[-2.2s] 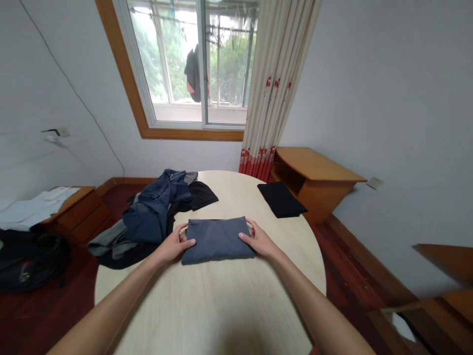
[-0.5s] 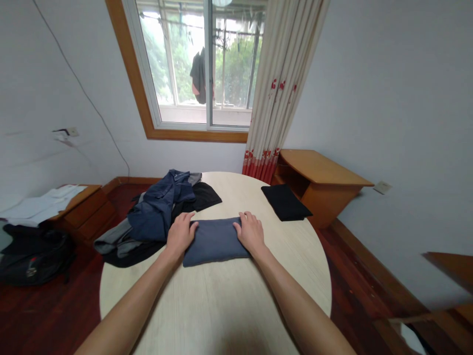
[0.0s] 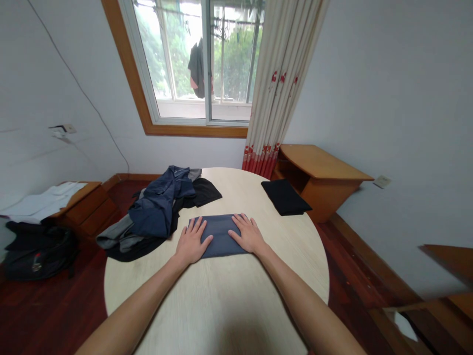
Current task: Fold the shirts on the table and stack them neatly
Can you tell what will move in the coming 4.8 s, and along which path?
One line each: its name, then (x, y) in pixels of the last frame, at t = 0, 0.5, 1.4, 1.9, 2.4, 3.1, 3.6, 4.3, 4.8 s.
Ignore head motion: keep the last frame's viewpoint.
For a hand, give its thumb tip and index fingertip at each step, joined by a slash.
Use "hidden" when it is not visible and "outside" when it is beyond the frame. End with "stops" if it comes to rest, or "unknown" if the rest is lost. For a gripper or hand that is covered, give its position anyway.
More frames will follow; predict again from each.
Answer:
folded slate-gray shirt: (220, 236) (225, 249) (236, 276) (272, 241) (289, 192) (285, 196) stops
navy collared button-up shirt: (159, 202) (159, 202) (159, 202) (159, 202) (159, 202) (159, 202) (163, 199) (226, 256) (214, 263)
left hand: (211, 236)/(206, 221) (199, 242)/(193, 230) (221, 233)/(218, 228) (256, 252)/(257, 239) (286, 203)/(279, 201) (187, 209)/(188, 206) (164, 205)/(166, 207) (213, 234)/(211, 221) (190, 236)/(195, 220)
right hand: (228, 231)/(231, 217) (235, 255)/(248, 244) (237, 241)/(241, 227) (279, 212)/(279, 206) (291, 173)/(299, 169) (238, 224)/(241, 218) (240, 226)/(242, 219) (234, 228)/(233, 219) (231, 231)/(225, 227)

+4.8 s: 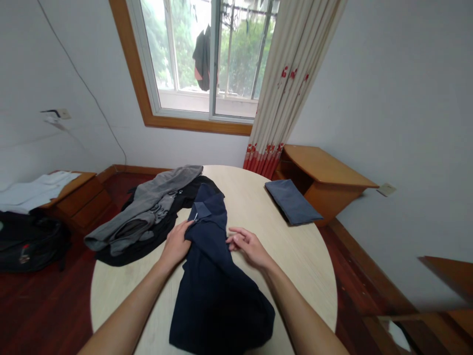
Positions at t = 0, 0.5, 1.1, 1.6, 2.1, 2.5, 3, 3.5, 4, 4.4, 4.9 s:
navy collared button-up shirt: (214, 273) (217, 278) (214, 279) (216, 281) (218, 264) (217, 279) (225, 291) (228, 297) (230, 233) (222, 217) (220, 221)
right hand: (235, 240)/(228, 233) (236, 235)/(237, 223) (257, 223)/(254, 223) (252, 225)/(251, 227) (273, 219)/(279, 222) (269, 226)/(271, 215) (275, 232)/(273, 229) (315, 242)/(315, 237) (316, 154)/(313, 146) (252, 207)/(250, 202) (249, 246)/(236, 243)

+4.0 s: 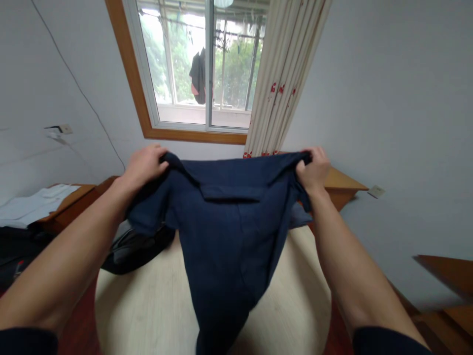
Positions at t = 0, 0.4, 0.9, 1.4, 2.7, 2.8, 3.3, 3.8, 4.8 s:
navy collared button-up shirt: (228, 237) (220, 223) (219, 225) (224, 236) (223, 249) (223, 251) (224, 275) (224, 263) (221, 262)
left hand: (169, 164)/(167, 161) (205, 228)/(205, 222) (198, 246)/(215, 238) (145, 275)/(158, 276) (183, 259)/(180, 243) (182, 263)/(180, 247) (177, 291)/(174, 270) (209, 234)/(208, 222) (201, 231)/(193, 221)
right hand: (300, 163)/(298, 155) (248, 212)/(246, 208) (247, 251)/(234, 248) (310, 276)/(292, 270) (259, 244)/(264, 232) (260, 247)/(265, 234) (266, 269)/(272, 253) (231, 227)/(234, 217) (246, 228)/(249, 218)

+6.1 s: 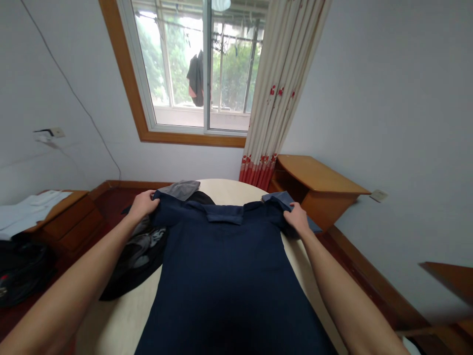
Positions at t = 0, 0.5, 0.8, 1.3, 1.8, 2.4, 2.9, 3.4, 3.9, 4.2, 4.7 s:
navy collared button-up shirt: (224, 274) (224, 271) (224, 272) (222, 259) (223, 273) (223, 273) (223, 273) (223, 276) (221, 275) stops
left hand: (157, 199)/(158, 193) (195, 213)/(202, 203) (206, 216)/(213, 215) (210, 191)/(207, 189) (214, 215)/(210, 207) (223, 256)/(221, 239) (196, 269)/(194, 250) (171, 219)/(166, 219) (162, 214)/(155, 213) (167, 206)/(162, 206) (196, 210)/(193, 208)
right hand: (287, 213)/(290, 205) (282, 207)/(279, 202) (288, 212)/(288, 208) (254, 195)/(255, 194) (239, 214)/(243, 208) (234, 244)/(236, 231) (266, 255)/(269, 243) (268, 257)/(270, 246) (243, 239)/(240, 234) (247, 240)/(244, 238) (247, 240)/(244, 238)

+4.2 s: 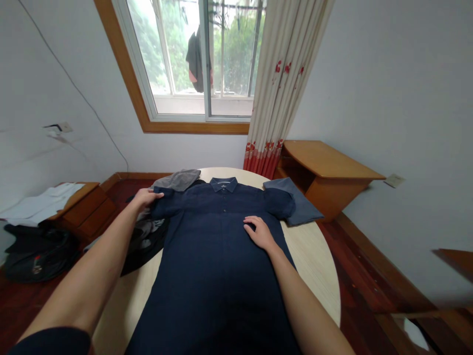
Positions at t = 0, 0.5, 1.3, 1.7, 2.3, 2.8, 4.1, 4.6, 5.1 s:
navy collared button-up shirt: (222, 256) (221, 256) (223, 256) (230, 256) (235, 256) (234, 255) (229, 250) stops
left hand: (168, 194)/(163, 194) (196, 197)/(193, 195) (203, 201)/(200, 193) (207, 217)/(207, 209) (206, 217)/(208, 209) (204, 216)/(208, 209) (210, 205)/(207, 196) (212, 227)/(215, 221) (205, 243)/(208, 237)
right hand: (246, 225)/(243, 223) (246, 225)/(243, 224) (246, 225)/(243, 224) (278, 205)/(278, 204) (280, 194)/(280, 195) (247, 205)/(251, 198) (240, 196)/(245, 190) (249, 218)/(245, 213) (250, 236)/(246, 229)

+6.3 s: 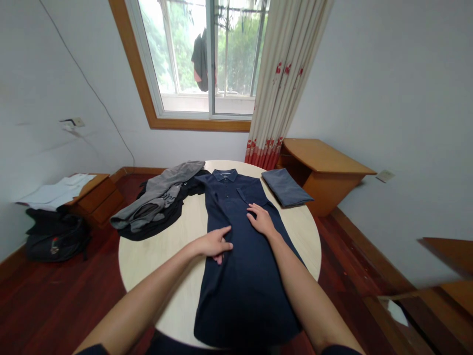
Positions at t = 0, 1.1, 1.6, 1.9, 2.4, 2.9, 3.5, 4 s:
navy collared button-up shirt: (242, 242) (232, 223) (232, 223) (232, 223) (232, 223) (232, 223) (230, 220) (236, 223)
crumpled black shirt: (192, 185) (192, 185) (200, 175) (194, 168) (186, 173) stops
left hand: (232, 243)/(232, 233) (219, 180)/(217, 175) (203, 183)/(202, 180) (192, 169)/(193, 169) (211, 190)/(210, 184) (222, 210)/(221, 199) (219, 218)/(220, 205) (220, 278)/(230, 271)
right hand: (248, 215)/(245, 210) (243, 198)/(242, 193) (244, 198)/(242, 195) (244, 199)/(242, 195) (244, 199)/(242, 196) (244, 199)/(243, 194) (241, 199)/(241, 195) (257, 212)/(258, 206)

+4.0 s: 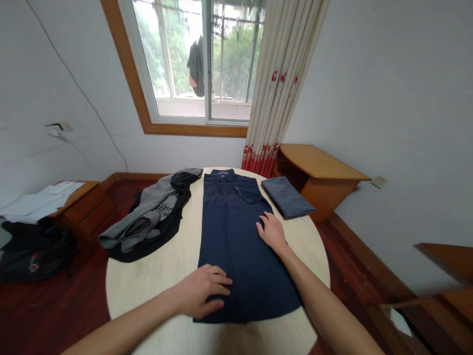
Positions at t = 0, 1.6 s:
left hand: (223, 306)/(235, 296) (252, 282)/(255, 279)
right hand: (259, 223)/(260, 216) (255, 191)/(254, 189)

